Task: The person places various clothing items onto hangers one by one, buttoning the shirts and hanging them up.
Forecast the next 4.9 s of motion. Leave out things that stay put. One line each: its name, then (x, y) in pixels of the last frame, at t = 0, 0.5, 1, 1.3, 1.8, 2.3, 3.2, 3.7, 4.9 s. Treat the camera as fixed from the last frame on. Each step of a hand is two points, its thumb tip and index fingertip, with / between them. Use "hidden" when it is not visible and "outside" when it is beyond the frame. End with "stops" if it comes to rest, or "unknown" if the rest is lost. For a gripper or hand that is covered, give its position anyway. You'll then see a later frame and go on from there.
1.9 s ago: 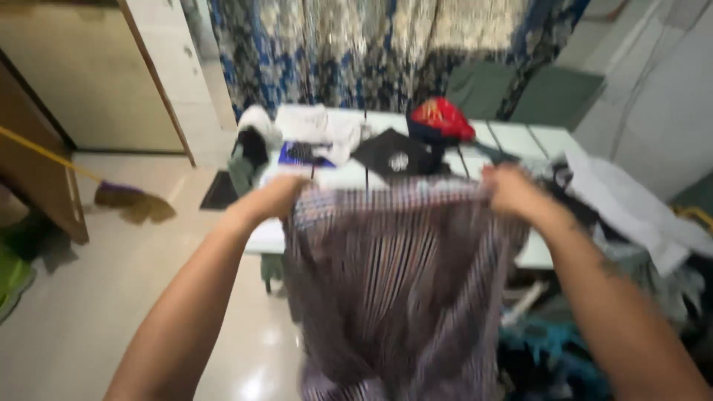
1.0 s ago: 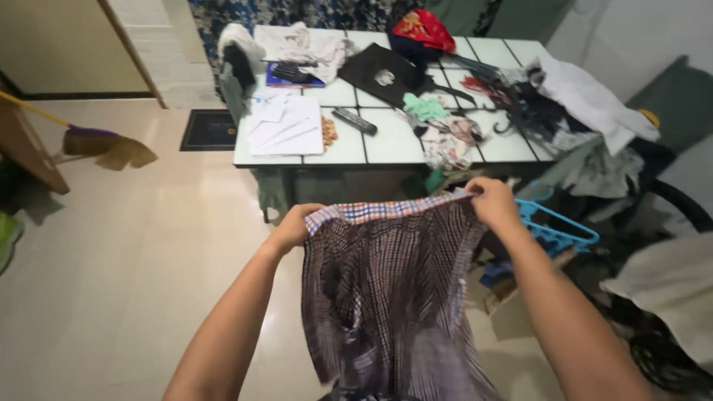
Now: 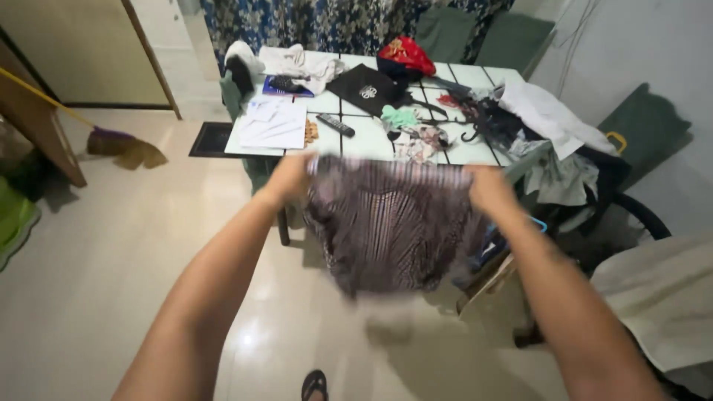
plaid button-up shirt: (392, 223) (401, 270) (382, 248) (352, 235) (328, 180) (366, 132) (396, 64) (395, 110) (399, 107)
left hand: (312, 181)/(315, 166) (325, 141)/(326, 139) (291, 161)/(280, 139) (281, 166)/(291, 150) (265, 127)/(259, 123) (308, 72)/(308, 67) (361, 1)/(354, 1) (371, 59)/(369, 57) (368, 68)/(364, 69)
right hand: (477, 180)/(466, 171) (526, 183)/(520, 166) (480, 181)/(479, 179) (451, 164)/(453, 161) (397, 131)/(429, 82) (441, 113)/(447, 110) (462, 26)/(467, 26) (454, 92)/(456, 92) (435, 42)/(433, 52)

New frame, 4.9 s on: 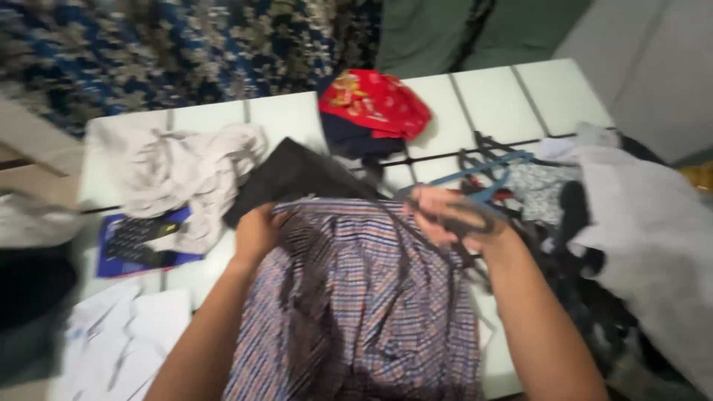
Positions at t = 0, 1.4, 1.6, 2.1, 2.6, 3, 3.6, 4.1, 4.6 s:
plaid button-up shirt: (362, 301) (267, 392) outside outside outside outside outside outside outside
black plastic hanger: (451, 221) (362, 297) (339, 339) (365, 387) outside outside outside outside outside
left hand: (286, 215)/(279, 211) (210, 269)/(211, 254) (178, 320)/(186, 309) outside outside outside outside outside outside
right hand: (423, 202)/(420, 214) (356, 304)/(362, 321) (343, 344)/(363, 367) outside outside outside outside outside unknown

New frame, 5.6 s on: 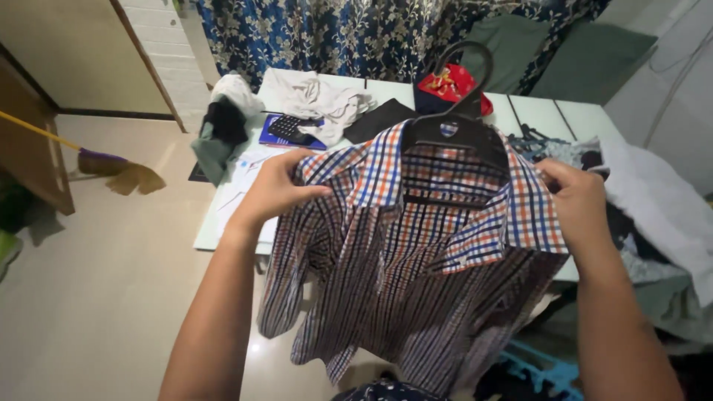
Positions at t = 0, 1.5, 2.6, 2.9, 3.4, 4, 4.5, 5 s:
plaid button-up shirt: (407, 262) (411, 181) (415, 186) (413, 188) (415, 185) (408, 193) stops
black plastic hanger: (451, 131) (416, 144) (415, 156) stops
left hand: (328, 193)/(322, 163) (392, 142)/(393, 135) (406, 161)/(408, 166) (400, 166)/(402, 167) (402, 161)/(404, 163) (404, 174)/(406, 175) (409, 170)/(406, 170) (402, 167)/(398, 166)
right hand: (525, 184)/(533, 179) (438, 152)/(435, 148) (418, 158)/(417, 153) (417, 156)/(417, 150) (418, 150)/(416, 146) (414, 162)/(413, 156) (414, 167)/(411, 152) (411, 168)/(406, 151)

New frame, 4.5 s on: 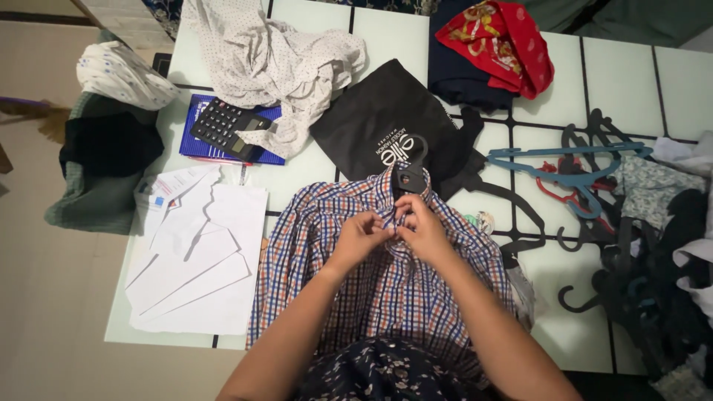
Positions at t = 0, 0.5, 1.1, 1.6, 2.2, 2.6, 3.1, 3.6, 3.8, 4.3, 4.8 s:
plaid button-up shirt: (384, 278) (384, 278) (382, 277) (384, 276) (387, 275) (384, 269) (390, 316) outside outside outside outside
black plastic hanger: (409, 177) (409, 177) (409, 177) (409, 177) (409, 177) (404, 182) (475, 234) (484, 375) outside outside outside
left hand: (391, 231)/(386, 228) (381, 224)/(374, 222) (384, 219)/(380, 215) (387, 225)/(386, 221) (381, 221)/(381, 221) (312, 211)/(301, 188) (302, 217)/(306, 214) (302, 366)/(303, 353) outside outside outside
right hand: (397, 231)/(396, 206) (393, 235)/(387, 206) (391, 218)/(393, 209) (397, 223)/(398, 217) (412, 204)/(419, 191) (424, 192)/(437, 193) (506, 269)/(516, 274) outside outside outside outside

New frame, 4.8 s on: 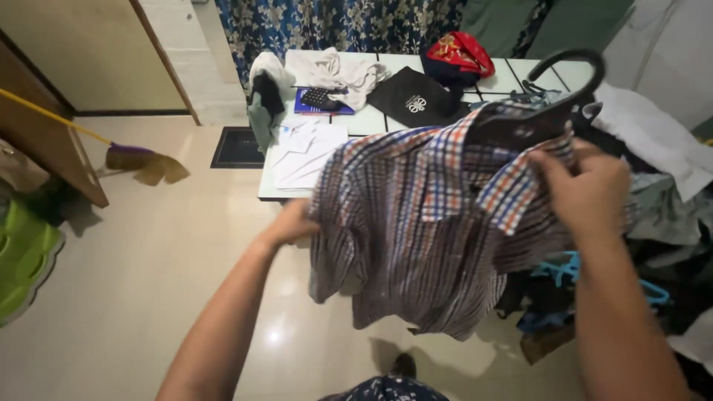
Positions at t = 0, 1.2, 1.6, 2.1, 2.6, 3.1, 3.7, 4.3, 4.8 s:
plaid button-up shirt: (435, 223) (405, 302) (422, 342) (459, 339) (479, 340) (479, 351) (498, 328) (493, 326) (487, 330)
black plastic hanger: (529, 123) (466, 250) (522, 279) (525, 275) (556, 291) (573, 299) (600, 284) (594, 283) (583, 282)
left hand: (327, 229)/(329, 210) (395, 275)/(400, 257) (387, 332)/(390, 350) (381, 317)/(370, 322) (453, 369)/(466, 356) (460, 398)/(462, 387) (368, 295)/(370, 298) (360, 301)/(378, 302) (350, 284)/(363, 281)
right hand: (533, 157)/(548, 151) (440, 295)/(437, 281) (484, 291)/(479, 281) (482, 310)/(488, 294) (503, 312)/(508, 299) (515, 311)/(526, 301) (529, 306)/(557, 290) (530, 306)/(558, 289) (520, 308)/(541, 290)

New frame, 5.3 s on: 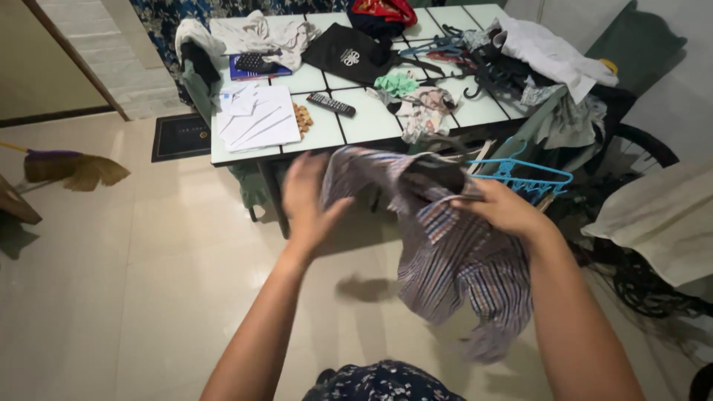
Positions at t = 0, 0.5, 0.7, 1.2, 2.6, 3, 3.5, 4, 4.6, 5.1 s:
plaid button-up shirt: (446, 234) (388, 212) (351, 195) (265, 178) (401, 214) (514, 244) (585, 244) (683, 153) outside outside
black plastic hanger: (440, 173) (406, 126) (365, 99) (193, 57) (426, 104) (596, 143) (691, 131) outside outside hidden
left hand: (346, 204)/(320, 164) (362, 145)/(346, 139) (322, 127)/(303, 117) (162, 116)/(137, 126) (380, 129)/(365, 117) (479, 182)/(460, 173) (644, 204)/(623, 199) (608, 84)/(611, 73) (637, 40)/(639, 30) outside
right hand: (455, 207)/(452, 199) (475, 207)/(472, 185) (456, 218)/(456, 212) (406, 246)/(410, 221) (514, 171)/(528, 150) (649, 185)/(669, 173) (626, 171)/(624, 175) outside outside outside

